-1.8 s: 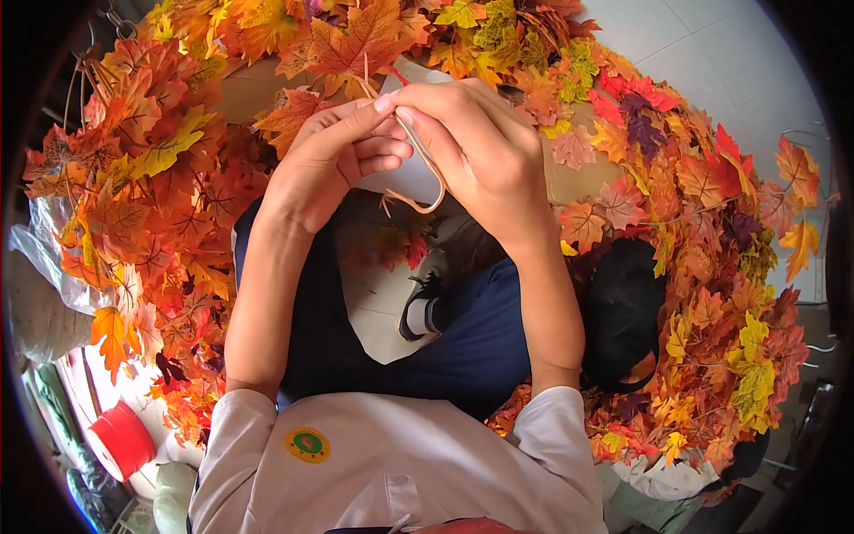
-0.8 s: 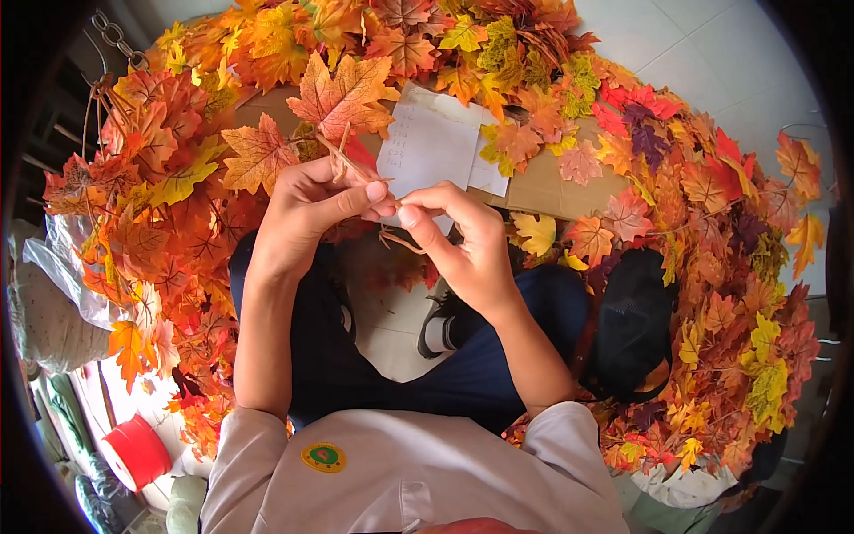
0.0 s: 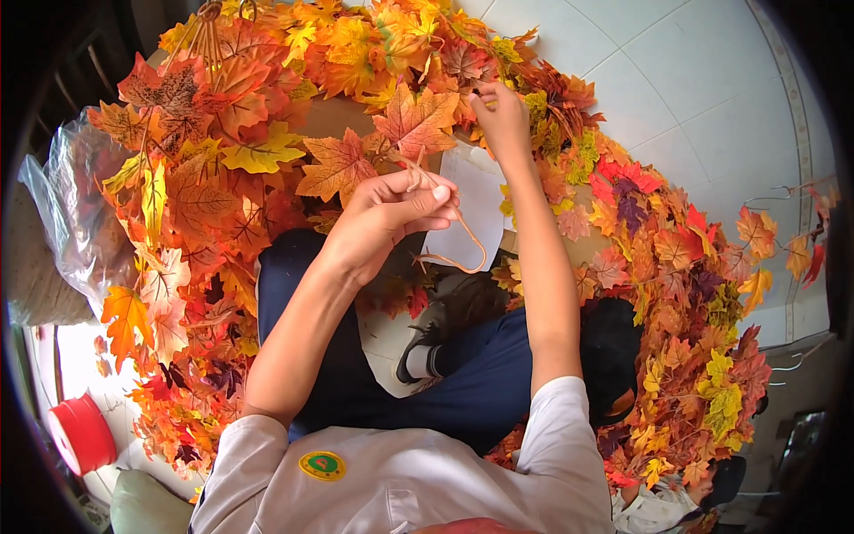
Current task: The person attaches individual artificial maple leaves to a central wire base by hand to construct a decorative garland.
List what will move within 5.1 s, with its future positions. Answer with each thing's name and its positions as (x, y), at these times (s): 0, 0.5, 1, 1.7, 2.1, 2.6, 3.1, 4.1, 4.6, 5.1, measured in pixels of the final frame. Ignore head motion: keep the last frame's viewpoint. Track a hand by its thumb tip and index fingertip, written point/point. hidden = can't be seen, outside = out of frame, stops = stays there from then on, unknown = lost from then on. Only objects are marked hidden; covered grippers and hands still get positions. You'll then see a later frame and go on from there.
brown wire garland stem with leaves: (427, 180) (427, 170) (448, 184) (484, 209) (482, 209) (477, 209) (465, 203) (457, 214) (457, 181) (442, 148)
black-speckled orange maple leaf sprig: hidden hidden (547, 179) (563, 257) (557, 254) (541, 271) (496, 256) (505, 233) (499, 185) (459, 195)
left hand: (443, 191)/(453, 194) (454, 192)/(450, 180) (457, 195)/(453, 185) (502, 233)/(492, 218) (501, 236)/(494, 221) (490, 240)/(486, 222) (481, 223)/(469, 209) (475, 252)/(465, 237) (478, 198)/(463, 187) (431, 154)/(447, 131)
right hand: (473, 98)/(484, 96) (476, 75)/(482, 78) (548, 186)/(549, 170) (522, 250)/(513, 235) (523, 255)/(513, 237) (498, 256)/(502, 245) (491, 246)/(503, 235) (480, 258)/(479, 251) (517, 232)/(504, 237) (528, 197)/(498, 203)

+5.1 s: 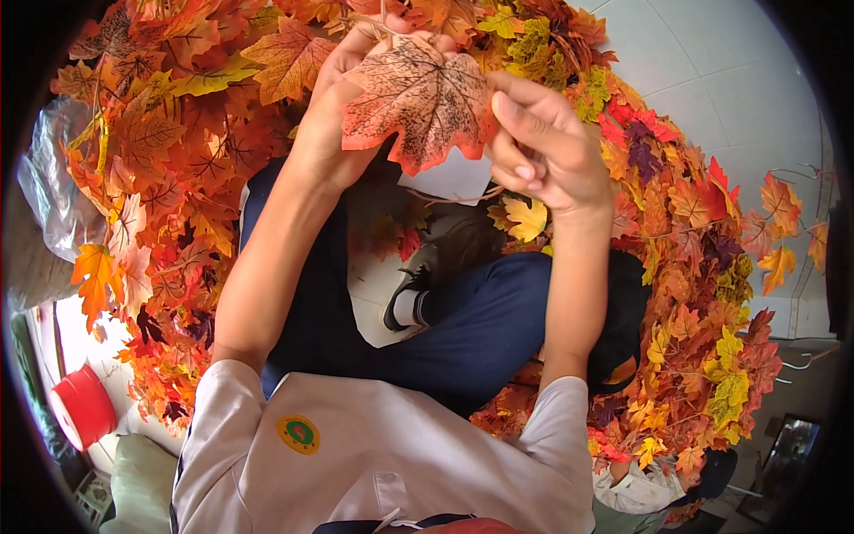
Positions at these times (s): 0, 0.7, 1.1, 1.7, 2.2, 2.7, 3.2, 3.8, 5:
brown wire garland stem with leaves: (394, 47) (418, 84) (422, 77) (358, 77) (332, 77) (362, 82) (392, 95) (437, 95) (453, 105)
black-speckled orange maple leaf sprig: (416, 100) (407, 64) (387, 88) (325, 85) (300, 83) (337, 87) (369, 110) (400, 127) (410, 124)
yellow leaf sprig: hidden hidden hidden hidden hidden (521, 61) (482, 55) (568, 89) (536, 85)
left hand: (380, 55)/(404, 32) (413, 74)/(451, 95) (417, 81)/(440, 91) (368, 79)/(390, 87) (345, 66)/(361, 79) (385, 73)/(403, 95) (410, 120)/(426, 112) (447, 138)/(460, 129) (459, 154)/(472, 153)
right hand: (505, 100)/(467, 109) (441, 92)/(459, 98) (447, 101)/(452, 97) (549, 78)/(548, 73) (507, 73)/(519, 72) (527, 60)/(534, 54) (442, 121)/(443, 117) (499, 135)/(488, 120) (490, 140)/(482, 139)

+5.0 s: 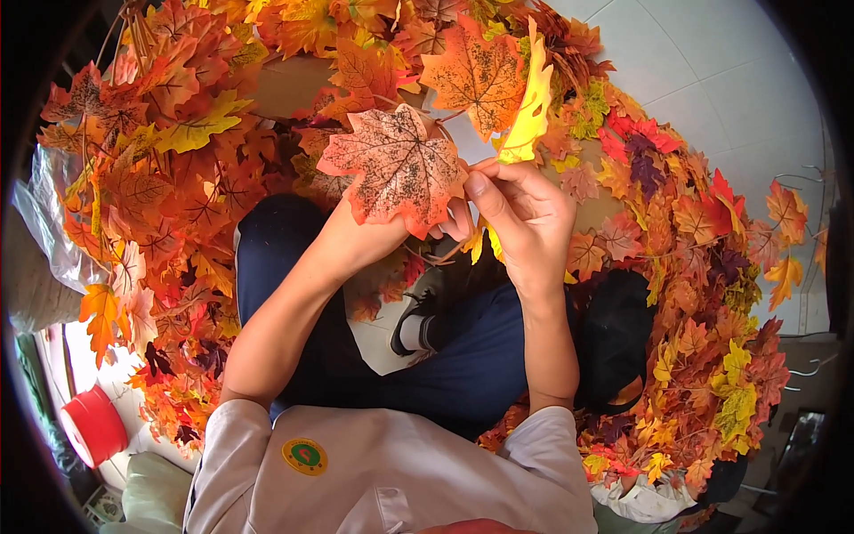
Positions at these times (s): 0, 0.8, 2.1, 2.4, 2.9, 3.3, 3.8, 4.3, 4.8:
brown wire garland stem with leaves: (440, 140) (410, 132) (332, 118) (333, 112) (380, 115) (413, 118) (380, 116) (378, 128) (396, 125)
black-speckled orange maple leaf sprig: (398, 163) (317, 127) hidden hidden (276, 143) (302, 141) (267, 157) (265, 153) (284, 151)
yellow leaf sprig: (527, 113) (455, 114) (336, 75) (341, 68) (388, 74) (422, 74) (383, 68) (384, 76) (401, 82)
left hand: (450, 193)/(464, 190) (411, 115)/(417, 83) (324, 110)/(314, 106) (327, 111)/(345, 98) (367, 115)/(394, 118) (409, 120)/(424, 122) (375, 116)/(391, 120) (378, 128)/(389, 130) (398, 131)/(401, 138)
right hand: (481, 177)/(473, 175) (420, 187)/(476, 158) (438, 232)/(445, 202) (439, 232)/(445, 202) (457, 226)/(464, 195) (446, 235)/(452, 203) (418, 235)/(423, 208) (595, 113)/(597, 109) (573, 26)/(575, 22)

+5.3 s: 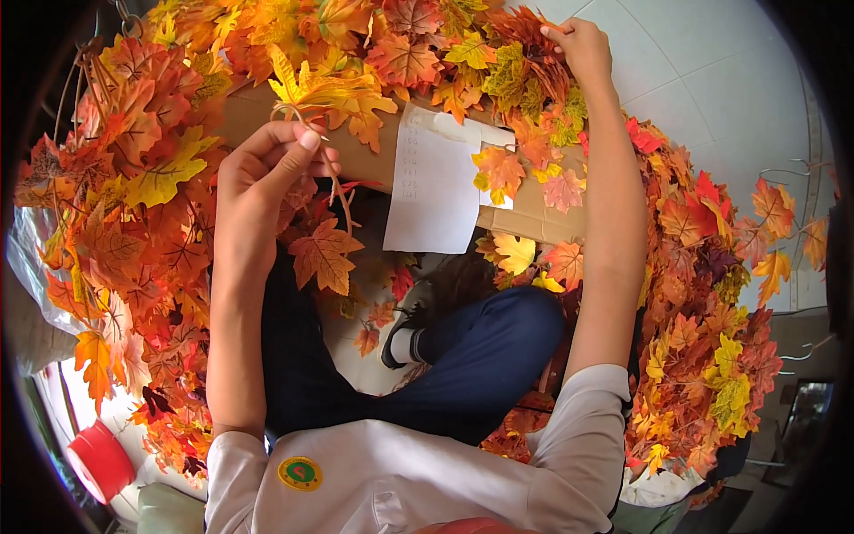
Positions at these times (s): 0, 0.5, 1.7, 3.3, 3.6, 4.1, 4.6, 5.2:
brown wire garland stem with leaves: (314, 138) (346, 131) (395, 150) (430, 173) (437, 181) (384, 158) (369, 163) (321, 179)
black-speckled orange maple leaf sprig: hidden hidden (275, 186) (315, 204) (325, 193) hidden hidden hidden
yellow leaf sprig: (310, 87) (337, 82) (408, 108) (463, 124) (440, 106) (340, 85) (325, 94) (291, 90)
rust-orange maple leaf sprig: (550, 37) (596, 6) (489, 132) (472, 222) (477, 147) (404, 129) (386, 134) (363, 143)
left hand: (309, 136)/(319, 137) (343, 128)/(349, 135) (397, 153)/(404, 153) (423, 206)/(428, 190) (451, 210)/(446, 179) (357, 137)/(391, 132) (330, 148)/(360, 151) (344, 142)/(330, 135)
right hand: (549, 31)/(561, 38) (629, 16)/(627, 21) (456, 165)/(453, 151) (441, 198)/(445, 179) (459, 176)/(479, 147) (436, 199)/(447, 192) (426, 199)/(418, 183) (386, 248)/(374, 223)

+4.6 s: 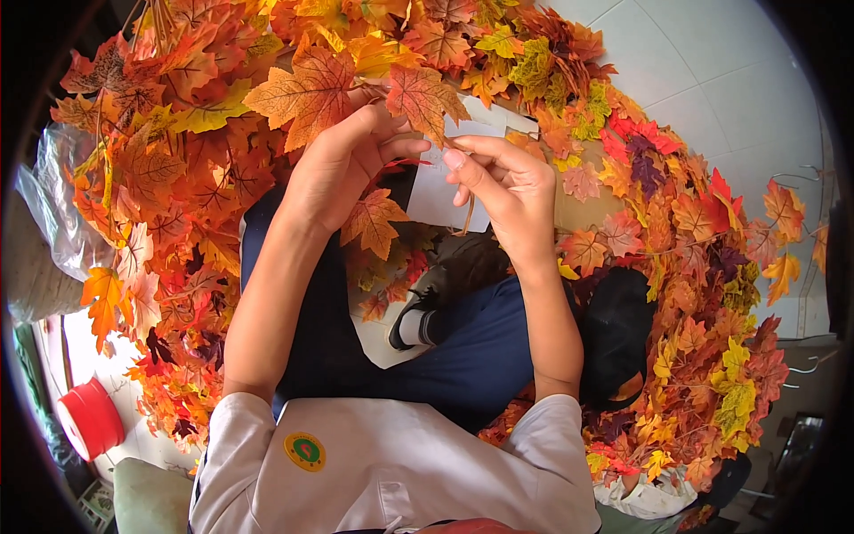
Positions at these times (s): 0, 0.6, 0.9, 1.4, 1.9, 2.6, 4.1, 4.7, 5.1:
brown wire garland stem with leaves: (407, 120) (362, 126) (378, 135) (396, 142) (415, 132) (398, 118) (442, 141) (461, 151) (429, 138)
yellow leaf sprig: (374, 56) (345, 47) (361, 62) (359, 63) (380, 60) (335, 62) (366, 76) (396, 74) hidden
rust-orange maple leaf sprig: (424, 96) (404, 100) (406, 104) (408, 98) (427, 89) (391, 83) (432, 101) (453, 114) (426, 100)
red and purple leaf sprig: (647, 150) (647, 150) (647, 150) (647, 150) (662, 143) (563, 166) (577, 186) (528, 157) (409, 99)
left hand: (373, 103)/(400, 109) (388, 96)/(374, 91) (388, 103)/(381, 128) (400, 143)/(400, 148) (424, 139)/(421, 143) (398, 115)/(410, 123) (468, 164)/(476, 172) (479, 170)/(483, 193) (432, 144)/(440, 127)
right hand: (455, 156)/(449, 144) (415, 198)/(407, 171) (421, 196)/(416, 176) (536, 120)/(549, 103) (660, 146)/(670, 138) (533, 138)/(529, 130) (499, 176)/(500, 173) (491, 170)/(493, 161) (501, 184)/(504, 181)

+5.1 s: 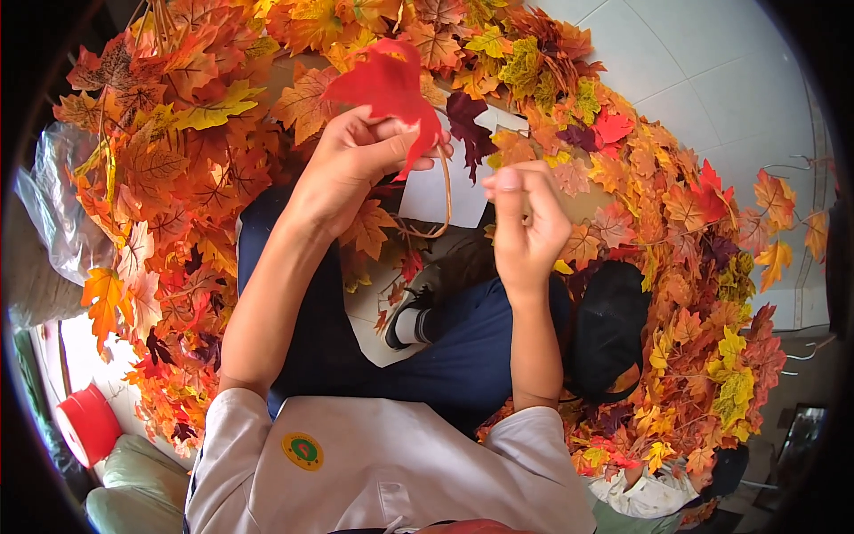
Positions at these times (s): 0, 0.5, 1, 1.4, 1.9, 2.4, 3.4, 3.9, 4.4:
brown wire garland stem with leaves: (420, 133) (405, 72) (409, 96) (419, 109) (403, 124) (348, 95) (382, 112) (464, 154) (471, 149)
rust-orange maple leaf sprig: (417, 97) (384, 82) (352, 69) (352, 65) (343, 77) (285, 79) (332, 65) (397, 86) (398, 87)
red and purple leaf sprig: (400, 96) (337, 66) (338, 109) (362, 132) (344, 140) (279, 123) (302, 116) (400, 161) (402, 157)
pale coral veined leaf sprig: hidden hidden hidden hidden hidden hidden (583, 80) (531, 131) (536, 136)
left hand: (424, 139)/(431, 123) (396, 83)/(407, 83) (395, 95)/(405, 100) (402, 113)/(418, 111) (381, 120)/(393, 128) (336, 89)/(352, 90) (365, 103)/(371, 111) (430, 136)/(454, 145) (449, 136)/(457, 141)
right hand: (491, 176)/(494, 174) (429, 79)/(422, 73) (424, 114)/(420, 94) (445, 120)/(436, 113) (429, 140)/(426, 130) (483, 47)/(476, 58) (569, 74)/(573, 54) (499, 165)/(493, 147) (499, 162)/(493, 144)

